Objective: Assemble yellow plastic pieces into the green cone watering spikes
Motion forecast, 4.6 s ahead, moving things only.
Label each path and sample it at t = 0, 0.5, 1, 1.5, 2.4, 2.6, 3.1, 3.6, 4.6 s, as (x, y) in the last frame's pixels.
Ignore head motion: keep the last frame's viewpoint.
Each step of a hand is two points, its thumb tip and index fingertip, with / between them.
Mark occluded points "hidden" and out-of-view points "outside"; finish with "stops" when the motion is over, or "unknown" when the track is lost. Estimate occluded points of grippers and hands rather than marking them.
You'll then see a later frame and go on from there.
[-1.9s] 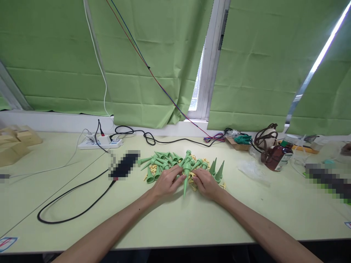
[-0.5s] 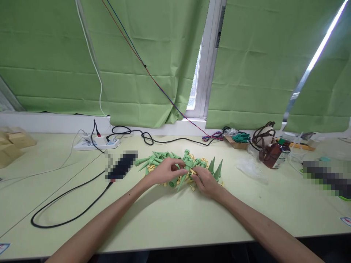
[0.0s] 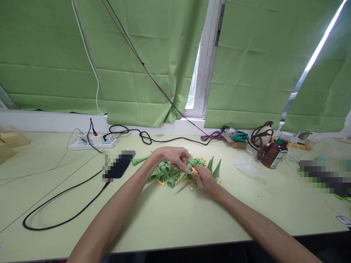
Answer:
green cone spike: (183, 175) (183, 175) (185, 176) (190, 168) (189, 173) (187, 175) (187, 172) (187, 168) (190, 170)
left hand: (189, 174)/(182, 165) (186, 178)/(181, 172) (189, 180)/(192, 168) (196, 177)/(192, 168) (183, 163)/(183, 176) (184, 164)/(180, 183) (186, 167)/(179, 182) (187, 175)/(186, 178) (185, 168)/(184, 169)

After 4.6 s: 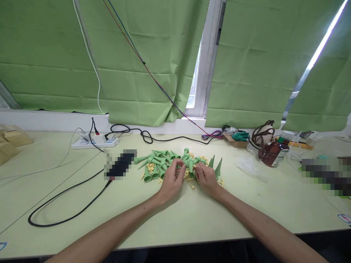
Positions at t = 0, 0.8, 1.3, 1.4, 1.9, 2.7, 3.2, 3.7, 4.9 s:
green cone spike: (191, 169) (191, 178) (192, 173) (192, 174) (189, 170) (191, 171) (193, 175) (191, 172) hidden
thin yellow piece: (194, 167) (194, 171) (195, 168) (195, 168) (195, 169) hidden hidden hidden (189, 174)
left hand: (186, 167)/(186, 168) (190, 173)/(183, 181) (188, 176)/(195, 169) (187, 176)/(195, 167) (188, 174)/(185, 165) (194, 176)/(192, 178) (188, 176)/(196, 171) (187, 173)/(194, 167) (188, 170)/(181, 182)
right hand: (197, 166)/(197, 175) (196, 170)/(198, 180) (197, 169)/(200, 181) (196, 168)/(199, 181) (197, 169)/(198, 180) (197, 170)/(199, 178) (196, 169)/(200, 181) (195, 170)/(198, 181) (188, 179)/(193, 187)

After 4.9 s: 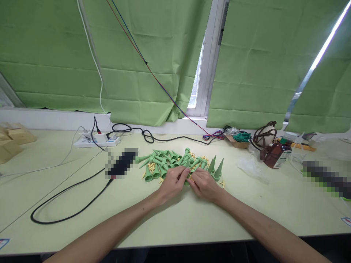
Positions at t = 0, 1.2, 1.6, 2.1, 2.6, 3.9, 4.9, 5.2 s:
left hand: (189, 170)/(183, 182) (188, 169)/(187, 182) (190, 169)/(191, 180) (191, 169)/(191, 180) (191, 169)/(187, 181) (185, 174)/(185, 176) (186, 171)/(187, 171) (187, 171)/(187, 174)
right hand: (189, 179)/(194, 187) (187, 181)/(195, 187) (184, 184)/(195, 188) (183, 184)/(195, 187) (183, 183)/(194, 187) (190, 175)/(188, 178) (191, 185)/(195, 187) (191, 181)/(192, 184)

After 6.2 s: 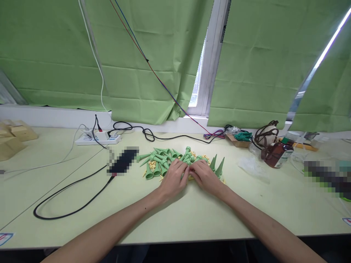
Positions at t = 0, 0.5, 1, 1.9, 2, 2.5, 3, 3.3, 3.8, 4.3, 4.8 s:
left hand: (188, 168)/(188, 176) (189, 168)/(187, 176) (186, 166)/(187, 172) (187, 169)/(187, 172) (187, 170)/(186, 174) (188, 174)/(184, 179) (187, 175)/(186, 176) (184, 171)/(187, 169) (181, 165)/(188, 160) (181, 162)/(186, 159) (183, 163)/(189, 160)
right hand: (191, 171)/(190, 174) (190, 172)/(190, 172) (193, 168)/(190, 168) (195, 165)/(192, 166) (195, 165)/(192, 166) (195, 166)/(192, 167) (194, 166)/(192, 167) (195, 166)/(192, 166) (194, 167)/(191, 166) (193, 168)/(189, 168) (193, 168)/(189, 169)

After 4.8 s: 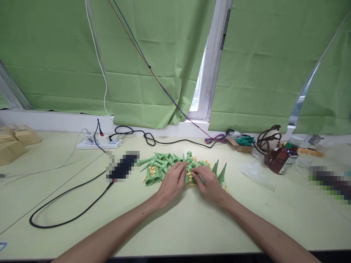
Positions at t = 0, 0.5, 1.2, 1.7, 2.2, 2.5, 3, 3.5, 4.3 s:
left hand: (185, 169)/(190, 165) (188, 173)/(192, 169) (187, 173)/(192, 170) (185, 173)/(192, 172) (181, 174)/(189, 174) (182, 174)/(191, 174) (182, 174)/(191, 174) (184, 175)/(194, 169) (188, 177)/(196, 171)

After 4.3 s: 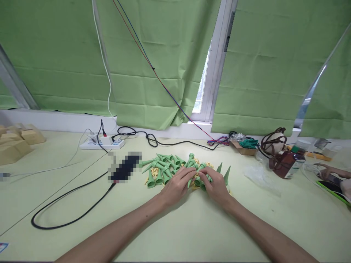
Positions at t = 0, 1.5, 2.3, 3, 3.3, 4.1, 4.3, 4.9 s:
left hand: (191, 180)/(199, 174) (195, 184)/(199, 184) (193, 180)/(197, 180) (193, 186)/(199, 188) (194, 186)/(197, 190) (192, 181)/(194, 185) (192, 183)/(195, 185) (192, 185)/(197, 187)
right hand: (200, 172)/(199, 177) (198, 173)/(204, 187) (199, 175)/(195, 176) (198, 174)/(203, 185) (197, 174)/(203, 185) (198, 176)/(195, 177) (198, 175)/(197, 179) (198, 173)/(205, 186)

